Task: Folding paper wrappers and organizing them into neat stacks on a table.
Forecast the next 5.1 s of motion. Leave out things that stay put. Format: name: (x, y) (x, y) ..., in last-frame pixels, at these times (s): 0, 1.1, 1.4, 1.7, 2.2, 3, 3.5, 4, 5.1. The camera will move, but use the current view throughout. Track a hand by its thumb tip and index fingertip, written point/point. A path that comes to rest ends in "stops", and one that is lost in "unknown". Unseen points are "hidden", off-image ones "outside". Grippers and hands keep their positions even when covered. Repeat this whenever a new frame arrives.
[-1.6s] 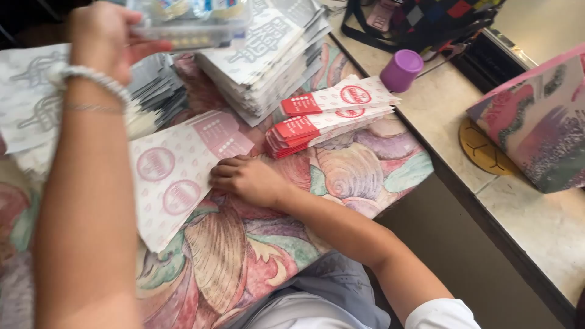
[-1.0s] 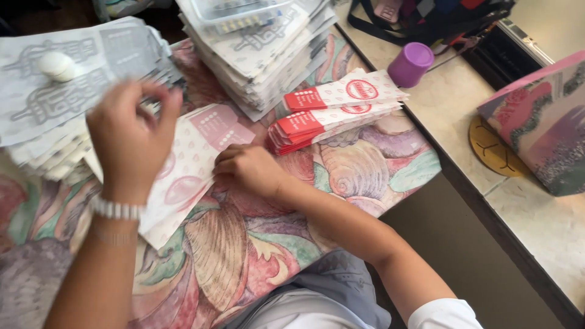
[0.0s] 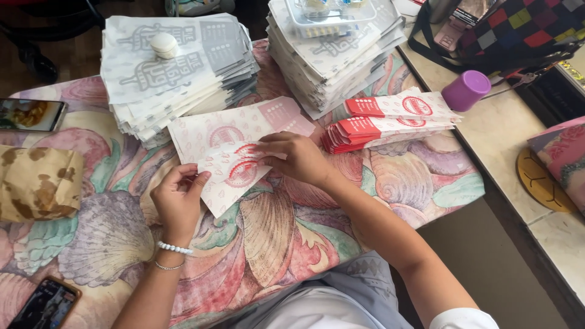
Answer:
red and white paper wrapper: (236, 160) (235, 156) (233, 137) (276, 85) (352, 189) (361, 180) (361, 184) (357, 174) (347, 229)
left hand: (208, 172)/(197, 166) (225, 183)/(209, 170) (244, 189)/(242, 170) (246, 186)/(238, 165) (316, 175)/(316, 152) (309, 184)/(301, 171) (311, 184)/(307, 175) (314, 178)/(313, 181) (316, 182)/(318, 180)
right hand: (259, 162)/(255, 149) (246, 161)/(249, 158) (254, 132)/(250, 114) (337, 102)/(335, 91) (384, 221)/(437, 196) (405, 191)/(439, 164) (402, 192)/(432, 166) (393, 162)/(404, 147) (347, 184)/(346, 183)

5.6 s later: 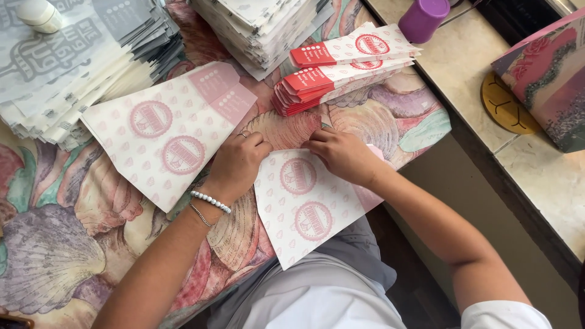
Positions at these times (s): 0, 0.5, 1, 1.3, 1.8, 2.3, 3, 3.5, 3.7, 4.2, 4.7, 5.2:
left hand: (263, 149)/(267, 152) (262, 154)/(278, 149) (261, 157)/(266, 160) (254, 160)/(261, 154) (280, 179)/(293, 157) (285, 177)/(309, 156) (293, 179)/(308, 157) (307, 176)/(325, 154) (310, 177)/(326, 155) (316, 176)/(337, 152) (319, 175)/(335, 155) (331, 169)/(326, 145)
right hand: (312, 149)/(309, 150) (319, 157)/(305, 155) (319, 158)/(297, 156) (318, 160)/(299, 160) (357, 148)/(349, 154) (352, 161)/(343, 158) (365, 160)/(372, 164) (371, 165)/(357, 153) (367, 169)/(349, 155) (382, 168)/(365, 153) (377, 174)/(351, 154) (415, 156)/(413, 120)

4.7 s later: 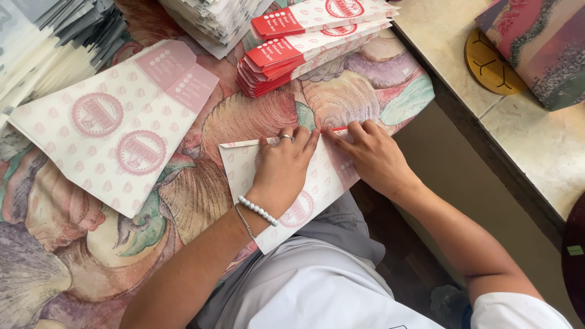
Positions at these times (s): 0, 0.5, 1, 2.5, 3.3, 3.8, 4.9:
red and white paper wrapper: (300, 179) (299, 182) (325, 156) (303, 130) (312, 144) (320, 157) (314, 151)
left hand: (298, 159)/(313, 136) (311, 151)/(304, 125) (300, 126)/(306, 112) (232, 143)/(237, 138) (251, 180)/(257, 175) (259, 198)/(264, 191) (264, 195)/(265, 191)
right hand: (360, 152)/(330, 132) (398, 129)/(394, 91) (404, 128)/(411, 75) (295, 158)/(293, 157) (283, 208)/(259, 197) (294, 198)/(286, 192) (288, 187)/(285, 184)

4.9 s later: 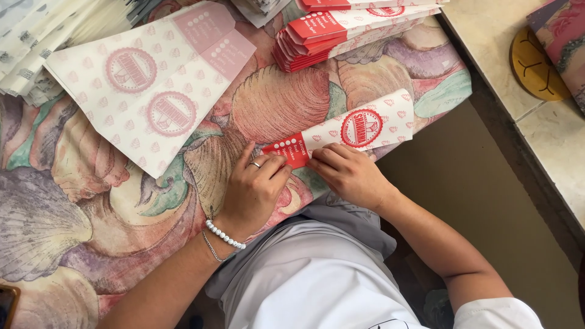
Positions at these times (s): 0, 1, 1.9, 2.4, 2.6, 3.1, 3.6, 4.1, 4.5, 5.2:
left hand: (288, 172)/(289, 168) (277, 168)/(289, 158) (281, 173)/(287, 160) (276, 175)/(312, 155) (290, 201)/(315, 163) (299, 188)/(321, 162) (301, 170)/(318, 164) (299, 163)/(320, 160) (303, 164)/(318, 159) (304, 168)/(323, 159)
right hand: (315, 166)/(312, 163) (342, 161)/(339, 157) (311, 149)/(297, 137) (403, 92)/(389, 92) (388, 107)/(397, 106) (395, 148)/(382, 142) (374, 151)/(368, 151) (393, 150)/(381, 150) (398, 150)/(392, 149) (409, 98)/(392, 91)

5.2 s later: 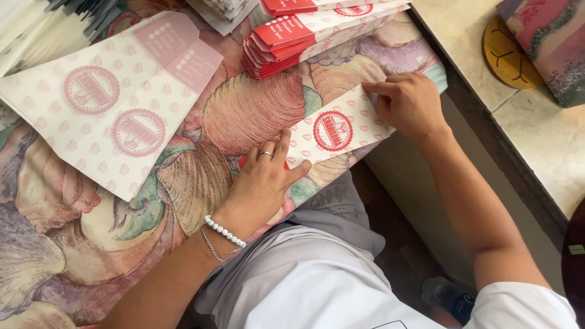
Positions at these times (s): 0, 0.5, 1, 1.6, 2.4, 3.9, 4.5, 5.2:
red and white paper wrapper: (321, 136) (319, 135) (320, 137) (326, 146) outside outside stops
red and white paper wrapper: (119, 103) (119, 103) (119, 103) (119, 103) (119, 103) (124, 96) (132, 100) (93, 80)
left hand: (284, 175)/(303, 165) (286, 181)/(320, 160) (287, 182)/(317, 163) (296, 186)/(305, 131) (209, 139)/(169, 100) (144, 163)/(117, 154) (138, 162)/(129, 164) (111, 177)/(10, 155)
right hand: (385, 95)/(368, 90) (376, 150)/(365, 149) (373, 110)/(351, 99) (360, 118)/(368, 106) outside (143, 153)/(136, 150) (141, 106)/(138, 100) (99, 72)/(100, 58)

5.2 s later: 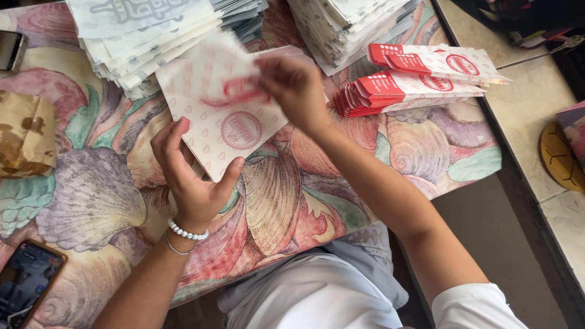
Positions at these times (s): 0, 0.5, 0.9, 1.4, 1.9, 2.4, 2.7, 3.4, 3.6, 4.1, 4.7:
red and white paper wrapper: (233, 82) (336, 139) (389, 160) (385, 137) (378, 139) (373, 152) (367, 167) (380, 152) (380, 141) (377, 160) (377, 150)
left hand: (239, 159)/(183, 121) (284, 156)/(293, 135) (335, 157)/(339, 140) (320, 143)/(316, 130) (315, 141)/(314, 132) (311, 145)/(306, 136) (307, 147)/(312, 142) (312, 145)/(315, 138) (316, 152)/(312, 146) (312, 153)/(314, 151) (314, 151)/(318, 143)
right hand: (250, 80)/(255, 70) (329, 211)/(316, 203) (420, 166)/(492, 131) (421, 159)/(471, 128) (421, 161)/(468, 131) (418, 162)/(462, 134) (419, 164)/(459, 136) (420, 178)/(438, 165) (419, 174)/(450, 153) (423, 173)/(457, 149) (416, 174)/(435, 157)

